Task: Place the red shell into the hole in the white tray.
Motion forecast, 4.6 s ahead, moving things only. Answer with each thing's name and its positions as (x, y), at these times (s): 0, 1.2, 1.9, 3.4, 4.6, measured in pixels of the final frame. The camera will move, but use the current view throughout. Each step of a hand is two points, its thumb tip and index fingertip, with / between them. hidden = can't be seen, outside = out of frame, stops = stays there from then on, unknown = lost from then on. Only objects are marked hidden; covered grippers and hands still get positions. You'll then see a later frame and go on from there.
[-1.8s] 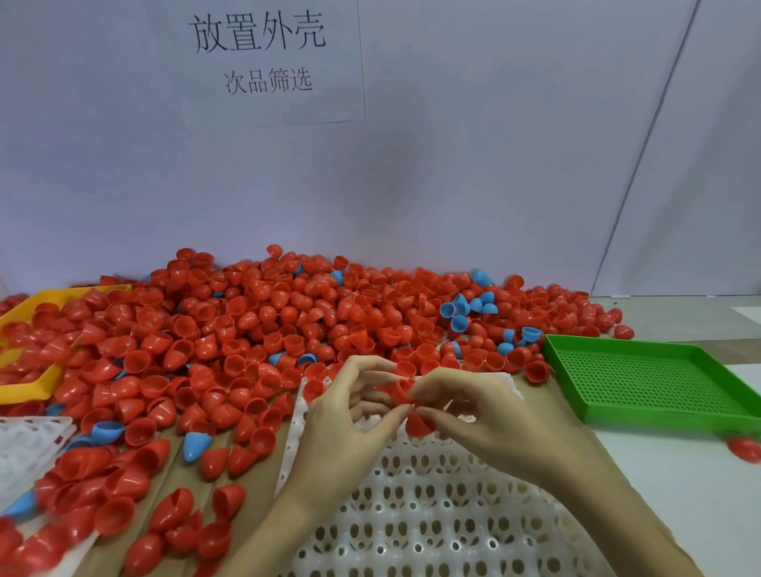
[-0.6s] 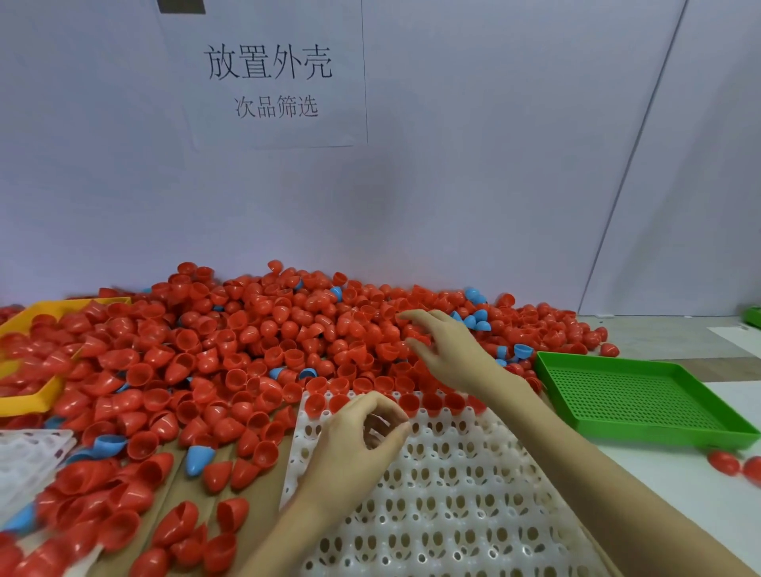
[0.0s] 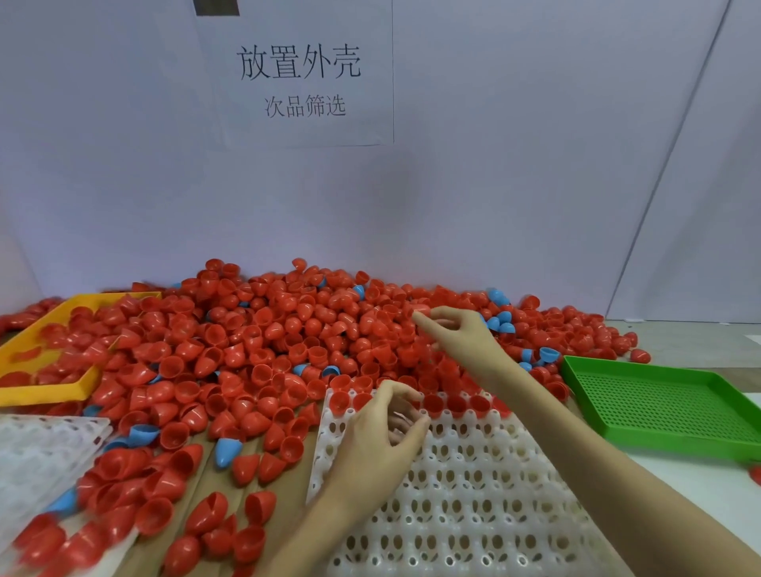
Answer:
red plastic shell: (421, 314) (431, 395) (523, 394) hidden hidden
left hand: (428, 413)/(423, 397) (430, 408)/(427, 379) (456, 433)/(448, 444) (383, 331)/(380, 322) (447, 434)/(448, 411)
right hand: (412, 313)/(412, 320) (461, 418)/(452, 396) (526, 392)/(520, 378) (514, 385)/(500, 385) (452, 442)/(453, 405)

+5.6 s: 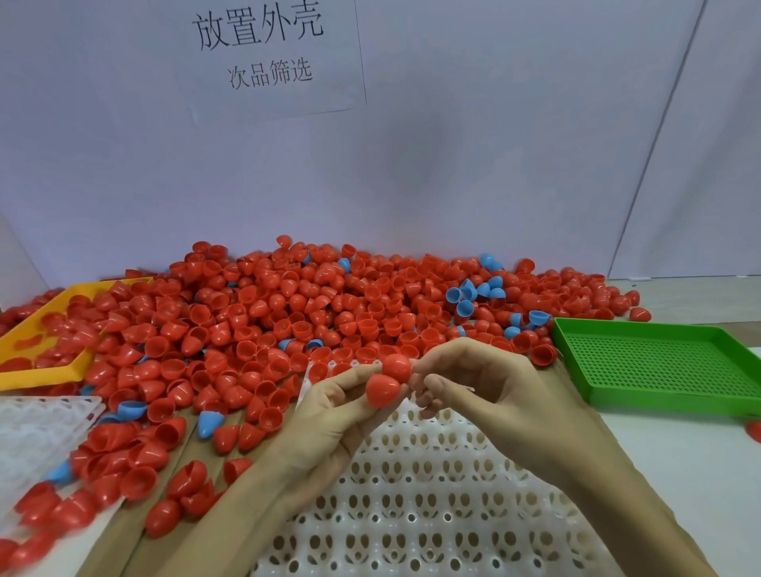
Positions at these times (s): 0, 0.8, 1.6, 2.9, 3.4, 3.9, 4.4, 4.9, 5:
red plastic shell: (396, 369) (311, 391) stops
red plastic shell: (382, 390) (309, 415) stops
red plastic shell: hidden hidden hidden (384, 386) (386, 410) (360, 403) (336, 399) (335, 415) (332, 411)
red plastic shell: hidden hidden hidden (416, 386) (407, 389) (379, 391) (356, 392) (337, 393) (336, 393)
left hand: (390, 391)/(404, 368) (318, 397)/(325, 384) (336, 294)/(353, 276) (386, 406)/(369, 347) (407, 422)/(386, 382) (357, 398)/(366, 380) (333, 390)/(344, 380) (345, 403)/(349, 385) (349, 406)/(355, 385)
right hand: (435, 384)/(421, 374) (445, 374)/(427, 378) (451, 373)/(434, 375) (411, 411)/(408, 371) (410, 393)/(396, 381) (412, 396)/(399, 357) (434, 378)/(419, 361) (435, 388)/(419, 378) (435, 385)/(418, 377)

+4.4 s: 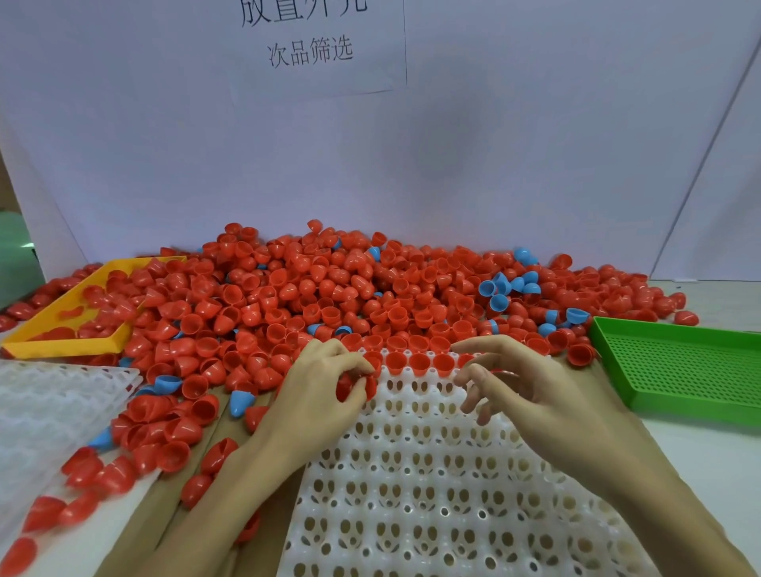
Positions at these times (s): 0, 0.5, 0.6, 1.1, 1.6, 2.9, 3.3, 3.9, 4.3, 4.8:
red plastic shell: (367, 387) (367, 402) (363, 398) (364, 398) (363, 401) (393, 368) (320, 317) (375, 362) (402, 372) (402, 384)
red plastic shell: (390, 381) (368, 381) (368, 380) (366, 380) (364, 379) (433, 368) (426, 352) (410, 357) (446, 379) (445, 389)
left hand: (364, 377)/(376, 367) (377, 390)/(381, 373) (381, 394)/(387, 373) (375, 397)/(382, 379) (353, 377)/(356, 376) (409, 387)/(399, 350) (328, 337)/(318, 310) (384, 378)/(386, 342) (412, 390)/(392, 333) (389, 358)/(409, 380)
right hand: (473, 372)/(458, 353) (470, 382)/(454, 371) (470, 379)/(454, 370) (473, 346)/(454, 343) (434, 316)/(421, 309) (434, 381)/(420, 342) (440, 367)/(428, 323) (401, 382)/(388, 332) (432, 401)/(430, 363) (448, 368)/(442, 387)

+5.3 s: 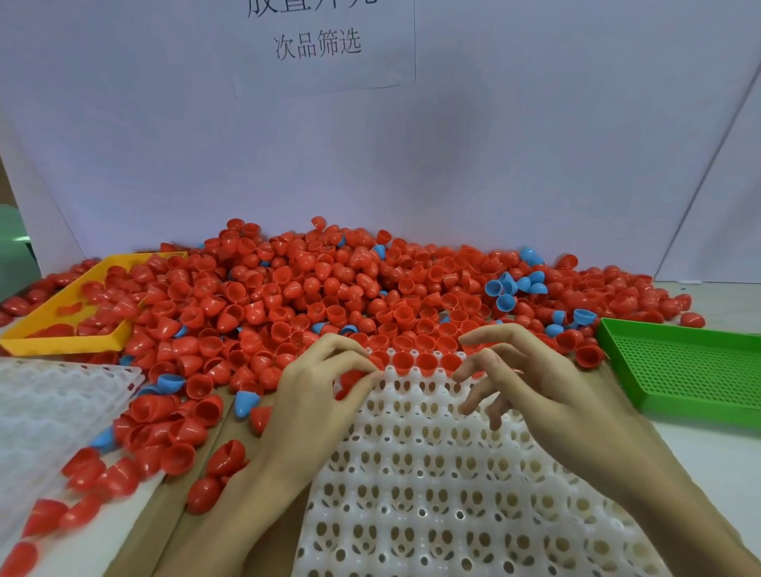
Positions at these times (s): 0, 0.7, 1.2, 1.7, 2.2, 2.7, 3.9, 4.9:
red plastic shell: (353, 381) (374, 404) stops
red plastic shell: hidden hidden hidden hidden (373, 350) (365, 346) (411, 385) (398, 380)
red plastic shell: hidden hidden hidden hidden (396, 358) (388, 363) (449, 382) (406, 419)
left hand: (380, 377)/(379, 373) (405, 404)/(393, 396) (433, 439)/(431, 414) (424, 421)/(420, 417) (390, 358)/(381, 337) (378, 358)/(378, 330) (409, 370)/(420, 372) (404, 375)/(389, 359)
right hand: (486, 358)/(465, 346) (489, 359)/(471, 357) (457, 337)/(445, 332) (407, 316)/(410, 312) (406, 370)/(407, 371) (432, 325)/(421, 314) (456, 359)/(449, 402) (425, 429)/(426, 394)

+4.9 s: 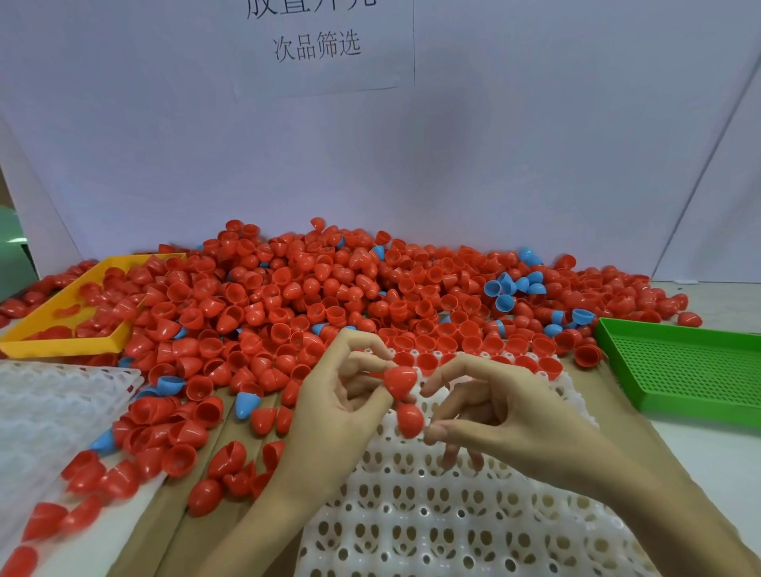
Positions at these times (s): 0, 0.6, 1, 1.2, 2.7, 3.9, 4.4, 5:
red plastic shell: (400, 381) (405, 391) (404, 400) hidden hidden hidden hidden hidden
red plastic shell: (409, 419) (391, 409) (406, 426) (408, 401) (399, 402) stops
red plastic shell: hidden hidden hidden hidden (388, 324) (412, 368) (414, 363) (419, 401)
red plastic shell: hidden hidden hidden hidden (411, 323) (448, 377) (447, 376) (426, 369)
left hand: (406, 375)/(391, 359) (395, 377)/(400, 371) (408, 412)/(412, 405) (403, 389)/(408, 385) (397, 372)/(377, 313) (419, 393)/(411, 350) (419, 389)/(406, 335) (422, 392)/(424, 371)
right hand: (427, 430)/(428, 394) (457, 378)/(441, 380) (460, 373)/(442, 380) (461, 372)/(445, 379) (404, 330)/(410, 330) (452, 401)/(444, 364) (446, 396)/(445, 356) (439, 404)/(422, 373)

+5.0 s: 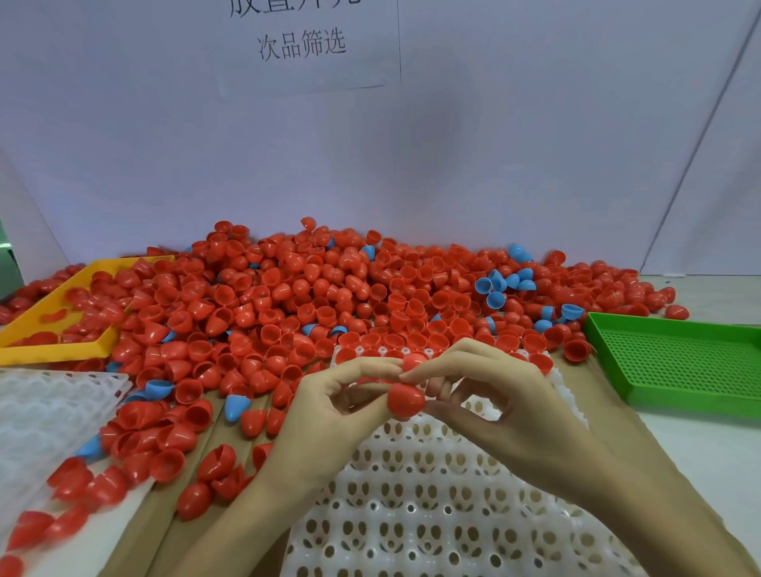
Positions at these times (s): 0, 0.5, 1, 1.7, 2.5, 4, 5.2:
red plastic shell: (405, 400) (399, 374) (419, 376) (414, 379) stops
red plastic shell: (413, 368) (423, 392) (422, 397) (416, 401) stops
red plastic shell: hidden hidden hidden hidden (329, 315) (403, 390) (425, 487)
red plastic shell: hidden hidden hidden hidden (431, 345) (431, 386) (462, 490)
left hand: (409, 391)/(411, 369) (407, 377)/(426, 390) (419, 384)/(422, 360) (410, 401)/(410, 394) (340, 331)/(329, 290) (417, 397)/(421, 366) (460, 495)/(455, 467)
right hand: (426, 402)/(408, 372) (421, 407)/(419, 379) (458, 370)/(434, 374) (394, 324)/(394, 306) (453, 354)/(452, 303) (440, 387)/(430, 388) (448, 396)/(435, 393)

